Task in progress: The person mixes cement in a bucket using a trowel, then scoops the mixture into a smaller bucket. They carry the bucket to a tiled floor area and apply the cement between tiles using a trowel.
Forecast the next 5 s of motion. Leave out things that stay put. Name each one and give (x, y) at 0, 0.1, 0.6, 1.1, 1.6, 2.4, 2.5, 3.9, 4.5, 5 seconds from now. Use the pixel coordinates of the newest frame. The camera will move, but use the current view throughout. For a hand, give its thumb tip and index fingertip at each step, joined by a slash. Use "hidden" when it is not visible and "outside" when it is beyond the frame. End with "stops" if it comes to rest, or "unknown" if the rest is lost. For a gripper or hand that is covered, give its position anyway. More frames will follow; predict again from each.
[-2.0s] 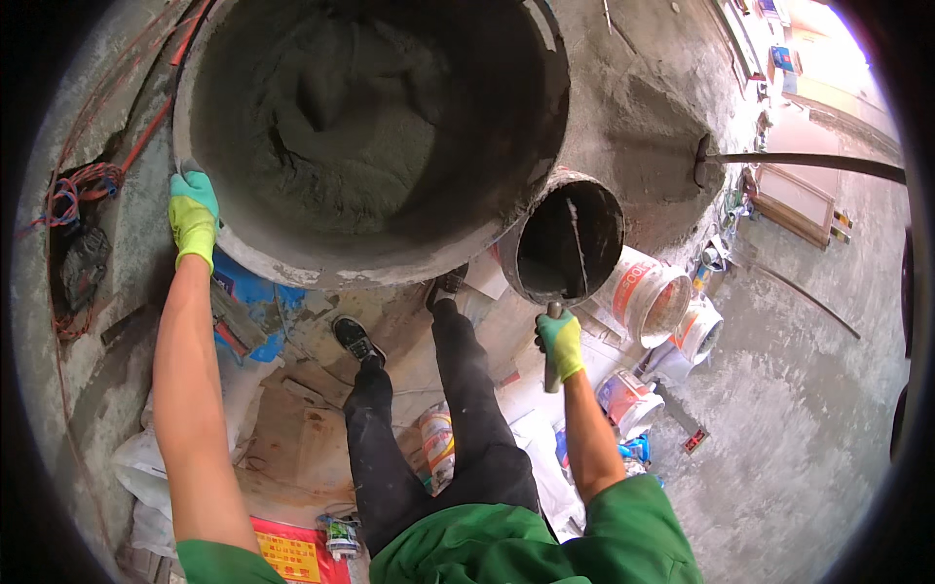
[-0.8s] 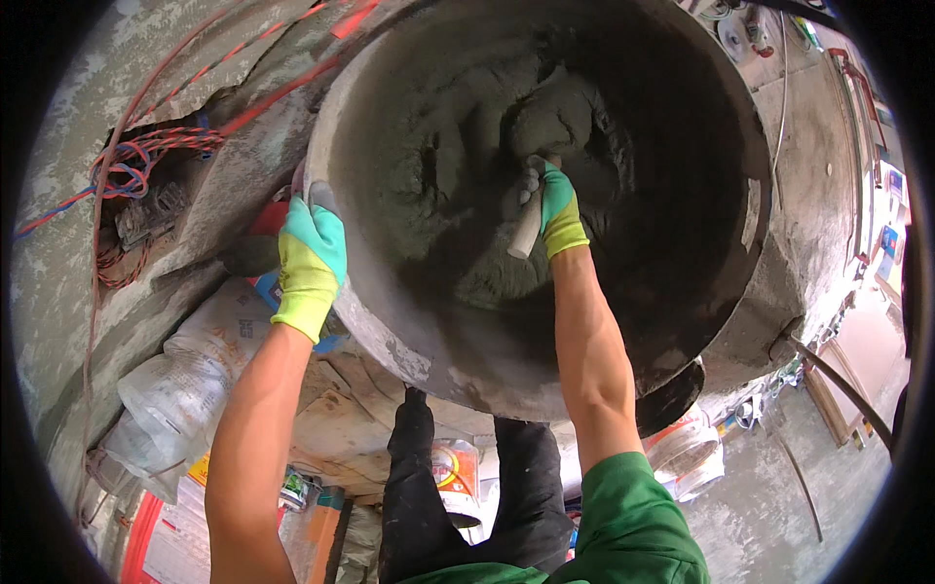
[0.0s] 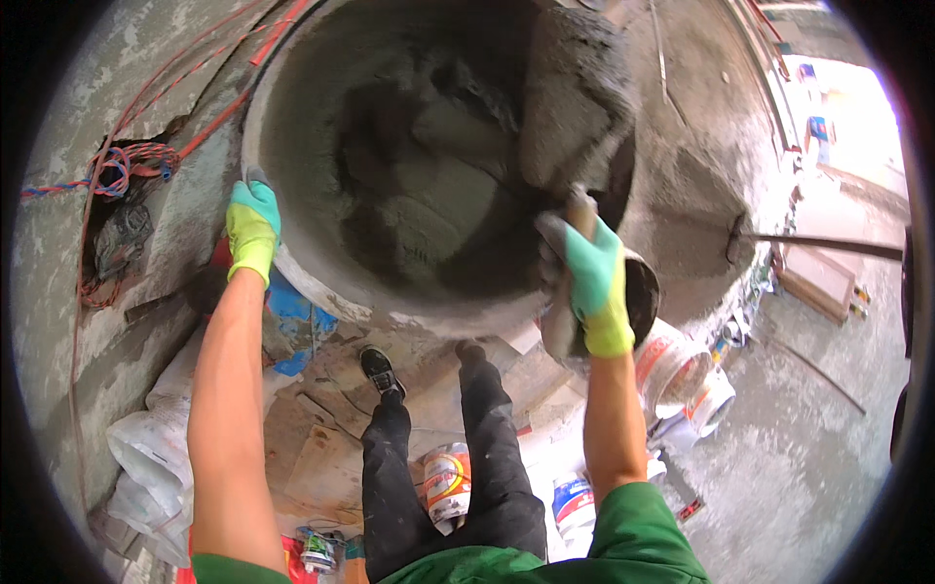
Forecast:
wooden-handled trowel: (579, 168) (639, 245) (598, 351) (555, 183) (401, 213) (487, 192) (513, 204) (490, 197) (423, 222) (428, 177)
right hand: (554, 225)/(554, 232) (612, 316)/(606, 313) (570, 377)/(570, 379) (599, 237)/(607, 232) (401, 237)/(403, 242) (497, 269)/(498, 264) (521, 289)/(521, 284) (508, 223)/(510, 223) (424, 249)/(428, 256) (451, 233)/(451, 229)

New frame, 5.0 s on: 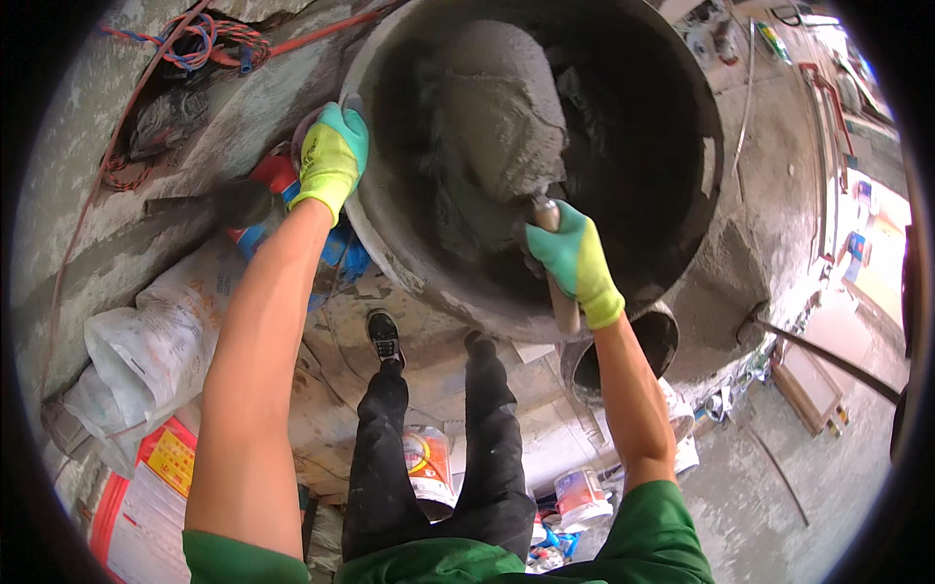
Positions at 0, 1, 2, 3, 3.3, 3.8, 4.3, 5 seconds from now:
wooden-handled trowel: (526, 172) (663, 408) (515, 180) (716, 399) (600, 388) (680, 258) (547, 185) (569, 144)
left hand: (353, 105)/(343, 119) (341, 98)/(331, 110) (338, 123)/(326, 132) (344, 99)/(335, 111) (336, 99)/(330, 109) (344, 107)/(332, 117) (338, 122)/(325, 129) (334, 114)/(323, 126)
right hand: (531, 234)/(530, 230) (626, 435)/(626, 435) (507, 179)/(500, 180) (651, 425)/(654, 421) (570, 402)/(568, 406) (668, 326)/(677, 329) (540, 197)/(537, 202) (551, 157)/(547, 162)

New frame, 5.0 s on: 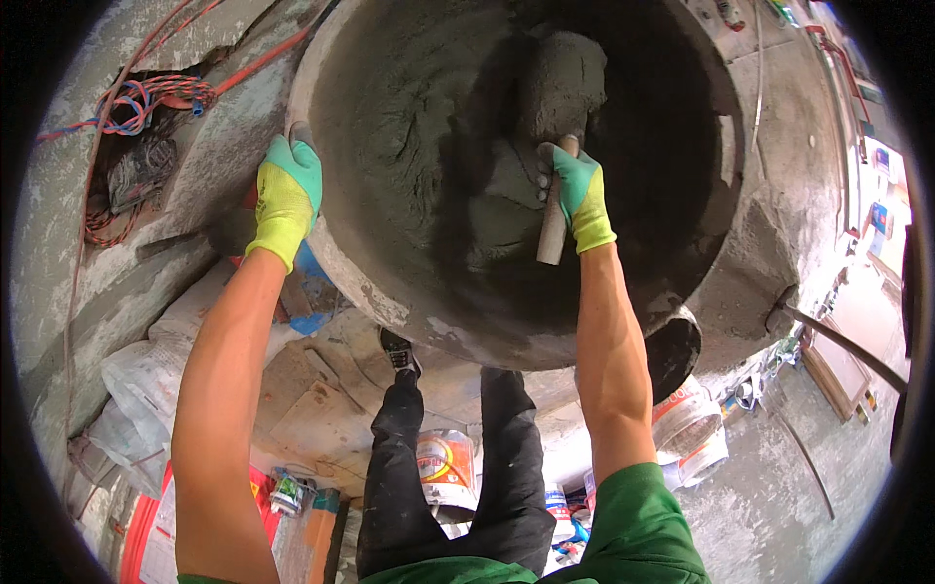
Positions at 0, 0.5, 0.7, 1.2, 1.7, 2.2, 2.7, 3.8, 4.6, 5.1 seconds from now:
wooden-handled trowel: (565, 134) (714, 331) (692, 440) (655, 416) (615, 185) (526, 203) (550, 139) (632, 402) (472, 136) (439, 114)
left hand: (299, 138)/(293, 150) (304, 123)/(299, 130) (301, 119)/(298, 124) (299, 126)/(296, 133) (308, 139)/(300, 140) (299, 153)/(293, 156) (300, 145)/(295, 150) (299, 118)/(295, 124) (314, 146)/(308, 153) (309, 152)/(304, 153)
right hand: (546, 151)/(543, 157) (668, 402)/(661, 390) (636, 480)/(637, 468) (623, 438)/(621, 440) (627, 228)/(629, 229) (522, 209)/(517, 211) (537, 150)/(533, 154) (605, 419)/(603, 424) (470, 144)/(473, 149) (429, 113)/(424, 118)

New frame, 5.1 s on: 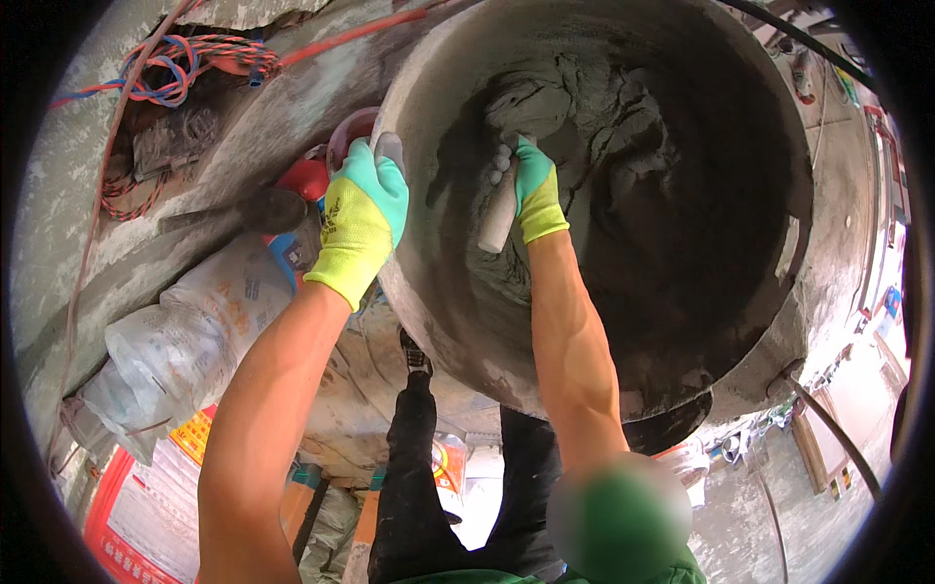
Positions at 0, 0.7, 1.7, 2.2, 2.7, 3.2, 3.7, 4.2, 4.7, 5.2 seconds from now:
wooden-handled trowel: (522, 139) (717, 339) (723, 432) (637, 177) (627, 141) (720, 233) (664, 498) (717, 439) (563, 222) (527, 179)
left hand: (383, 157)/(375, 155) (399, 121)/(383, 135) (405, 113)/(384, 140) (388, 137)/(374, 154) (375, 137)/(360, 165) (389, 113)/(366, 139) (378, 101)/(361, 118) (389, 119)/(371, 139) (398, 132)/(383, 152) (392, 131)/(377, 153)
right hand: (512, 134)/(505, 139) (675, 383)/(666, 385) (675, 470)/(680, 470) (629, 189)/(631, 192) (617, 142)/(611, 139) (687, 259)/(677, 260) (615, 494)/(620, 489) (657, 468)/(662, 461) (563, 236)/(566, 241) (509, 198)/(501, 200)

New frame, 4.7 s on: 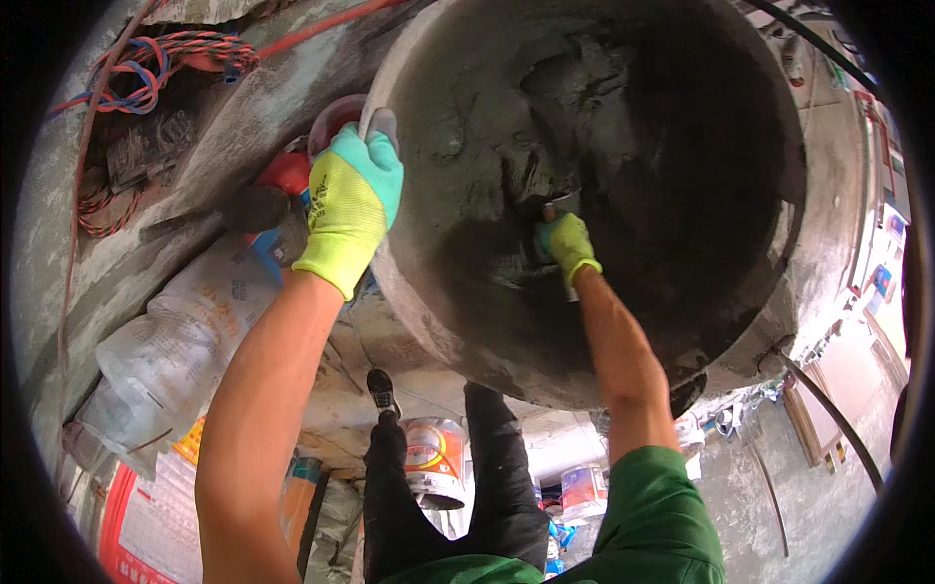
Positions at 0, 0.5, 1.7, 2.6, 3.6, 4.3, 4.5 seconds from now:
wooden-handled trowel: (552, 204) (517, 164) (628, 413) (491, 205) (668, 349) (639, 443) (677, 462)
left hand: (384, 122)/(369, 142) (378, 120)/(362, 144) (376, 78)/(357, 96) (396, 123)/(380, 150) (378, 101)/(359, 124) (380, 90)/(360, 104) (392, 94)/(373, 116)
right hand: (553, 219)/(555, 223) (499, 183)/(491, 185) (599, 422)/(593, 427) (475, 229)/(472, 234) (632, 423)/(635, 413) (600, 444)/(598, 445) (632, 465)/(629, 461)

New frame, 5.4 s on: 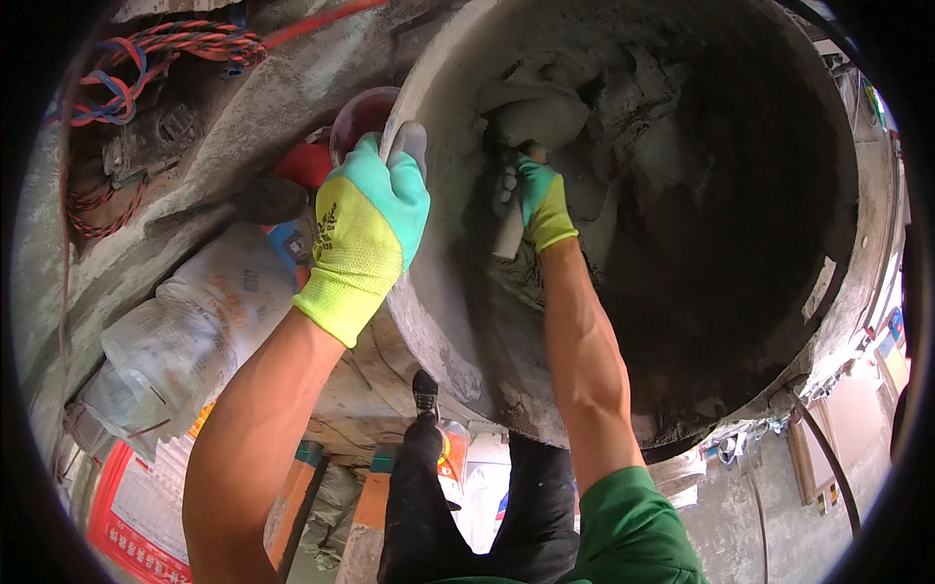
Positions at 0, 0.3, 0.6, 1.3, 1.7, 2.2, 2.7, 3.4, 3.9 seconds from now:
wooden-handled trowel: (533, 149) (554, 167) (598, 163) (661, 490) (686, 488) (706, 151) (550, 141) (688, 271) (666, 501)
left hand: (404, 147)/(393, 161) (405, 138)/(391, 149) (414, 120)/(393, 143) (412, 80)/(388, 105) (424, 97)/(394, 124) (411, 135)/(391, 153) (408, 137)/(392, 165) (421, 107)/(392, 134) (414, 79)/(387, 101)
right hand: (516, 161)/(508, 167) (534, 180)/(526, 194) (568, 188)/(566, 199) (608, 495)/(613, 490) (639, 491)/(637, 488) (707, 170)/(715, 173) (534, 150)/(532, 152) (648, 321)/(644, 319) (615, 499)/(619, 497)

